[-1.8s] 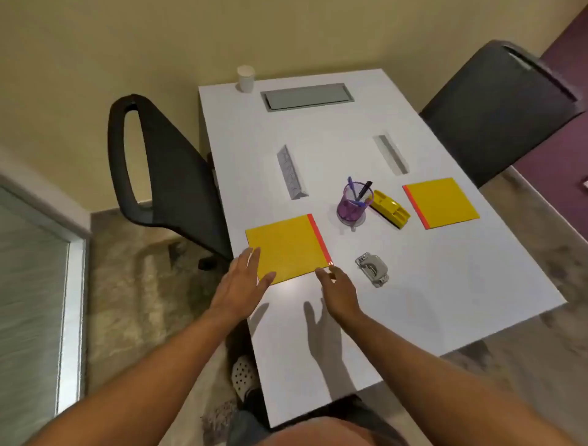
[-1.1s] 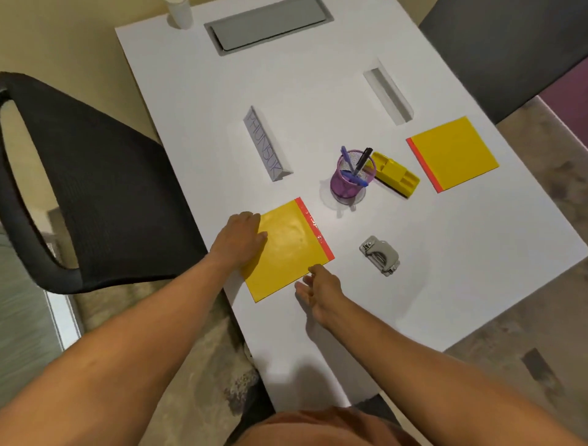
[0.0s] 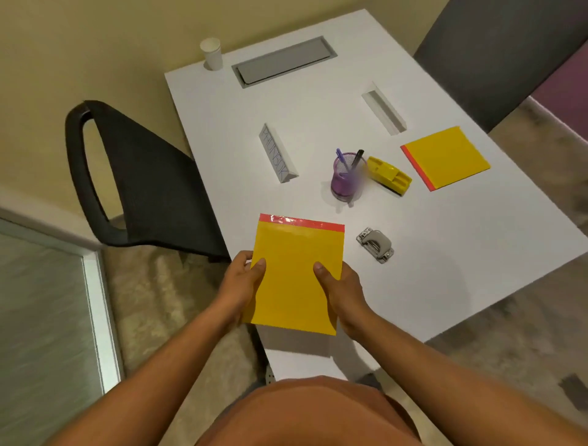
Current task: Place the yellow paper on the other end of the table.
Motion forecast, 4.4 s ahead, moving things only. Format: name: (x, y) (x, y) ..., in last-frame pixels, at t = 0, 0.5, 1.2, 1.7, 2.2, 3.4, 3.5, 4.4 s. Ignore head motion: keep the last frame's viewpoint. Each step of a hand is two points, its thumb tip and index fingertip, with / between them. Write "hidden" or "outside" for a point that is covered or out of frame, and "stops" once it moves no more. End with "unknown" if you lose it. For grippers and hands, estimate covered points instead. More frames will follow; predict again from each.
yellow paper pad with red strip: (296, 274) (408, 361) outside outside outside outside outside outside
left hand: (261, 258)/(264, 257) (382, 327)/(371, 306) outside outside outside outside outside outside
right hand: (318, 262)/(319, 256) (442, 369)/(445, 353) outside outside outside outside outside outside

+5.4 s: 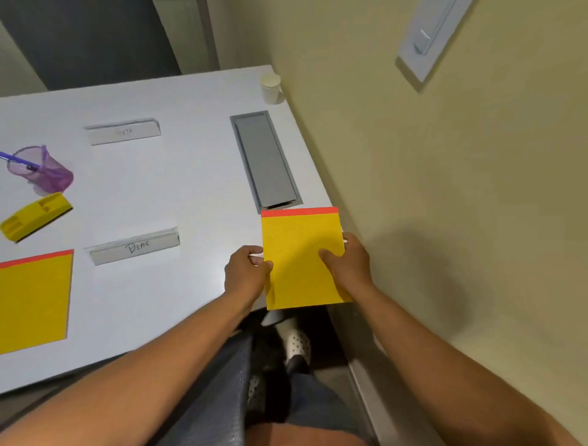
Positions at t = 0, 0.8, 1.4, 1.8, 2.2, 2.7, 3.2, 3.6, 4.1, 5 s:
yellow paper pad with red strip: (304, 257) (303, 222) (303, 222) (304, 219) (302, 218) (290, 215) stops
left hand: (270, 263)/(262, 251) (281, 223)/(274, 218) (281, 226)/(282, 226) (280, 229)/(282, 224) (272, 218)/(267, 216) (135, 214)/(91, 184) unknown
right hand: (321, 248)/(335, 237) (317, 214)/(329, 208) (318, 214)/(330, 205) (319, 213)/(329, 206) (312, 200)/(327, 189) (165, 207)/(163, 171) unknown

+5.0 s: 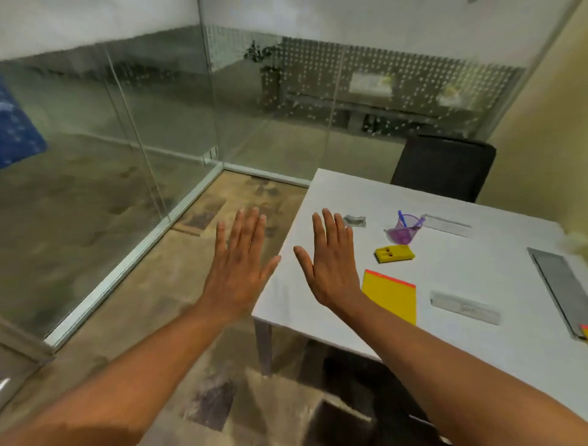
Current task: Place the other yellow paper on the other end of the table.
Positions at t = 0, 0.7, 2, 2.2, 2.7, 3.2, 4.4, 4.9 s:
yellow paper pad with red strip: (390, 297) (390, 297) (382, 302) (383, 301) (388, 291) (467, 323) hidden hidden
left hand: (276, 256)/(258, 216) (363, 269)/(357, 240) (361, 291)/(354, 285) (360, 287)/(360, 286) (381, 274)/(384, 265) (457, 296)/(472, 287) unknown
right hand: (300, 244)/(318, 215) (369, 266)/(391, 256) (406, 296)/(416, 310) (409, 300)/(412, 305) (418, 294)/(413, 301) (510, 336)/(507, 338) unknown

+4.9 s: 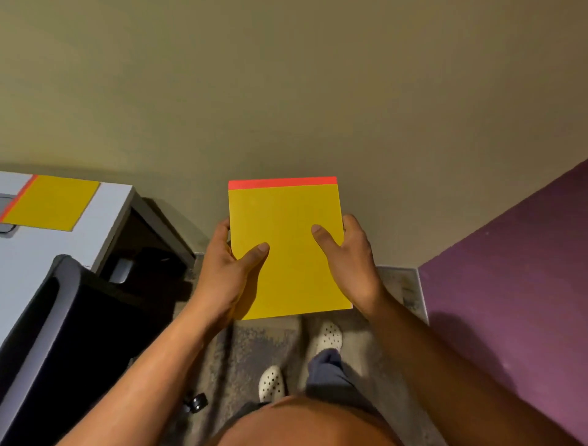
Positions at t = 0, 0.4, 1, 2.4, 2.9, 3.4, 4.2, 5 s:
yellow paper pad with red strip: (288, 247) (232, 205) (117, 190) (66, 208) (72, 210) (70, 209) (69, 208) (53, 201)
left hand: (262, 248)/(250, 221) (216, 190)/(189, 174) (62, 175)/(12, 164) (28, 220)/(29, 214) (29, 217)/(35, 216) (33, 216)/(26, 210) (39, 217)/(35, 212) outside
right hand: (316, 223)/(325, 219) (251, 165)/(254, 156) (101, 130)/(100, 123) (55, 175)/(50, 174) (59, 180)/(66, 181) (58, 179)/(57, 175) (72, 179)/(66, 175) outside

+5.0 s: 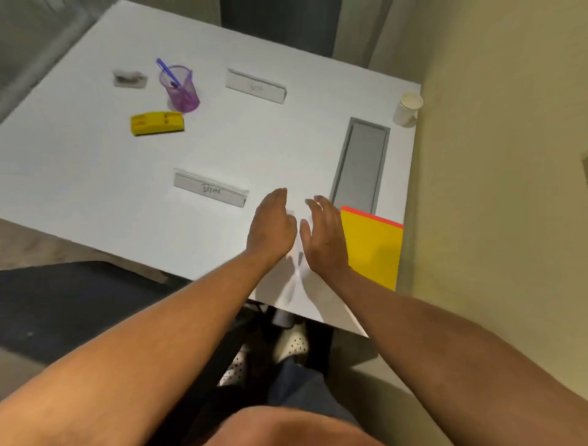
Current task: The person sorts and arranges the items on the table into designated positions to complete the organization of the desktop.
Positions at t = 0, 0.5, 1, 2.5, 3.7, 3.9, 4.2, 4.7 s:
left hand: (285, 215)/(281, 190) outside unknown
right hand: (307, 220)/(309, 204) (53, 176)/(44, 126) unknown

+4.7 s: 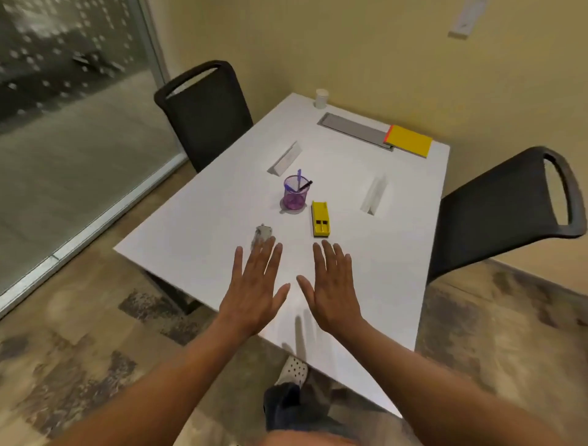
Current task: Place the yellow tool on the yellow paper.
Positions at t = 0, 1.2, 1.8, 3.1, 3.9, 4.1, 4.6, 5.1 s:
yellow whiteboard eraser tool: (320, 219) (319, 217) (321, 214) (358, 366) outside outside outside outside
left hand: (289, 283)/(277, 245) (313, 211)/(307, 217) (320, 199)/(320, 206) (373, 340)/(361, 342) outside outside outside outside
right hand: (300, 277)/(317, 246) (316, 225)/(327, 220) (319, 219)/(326, 211) (360, 392)/(361, 383) outside outside outside outside

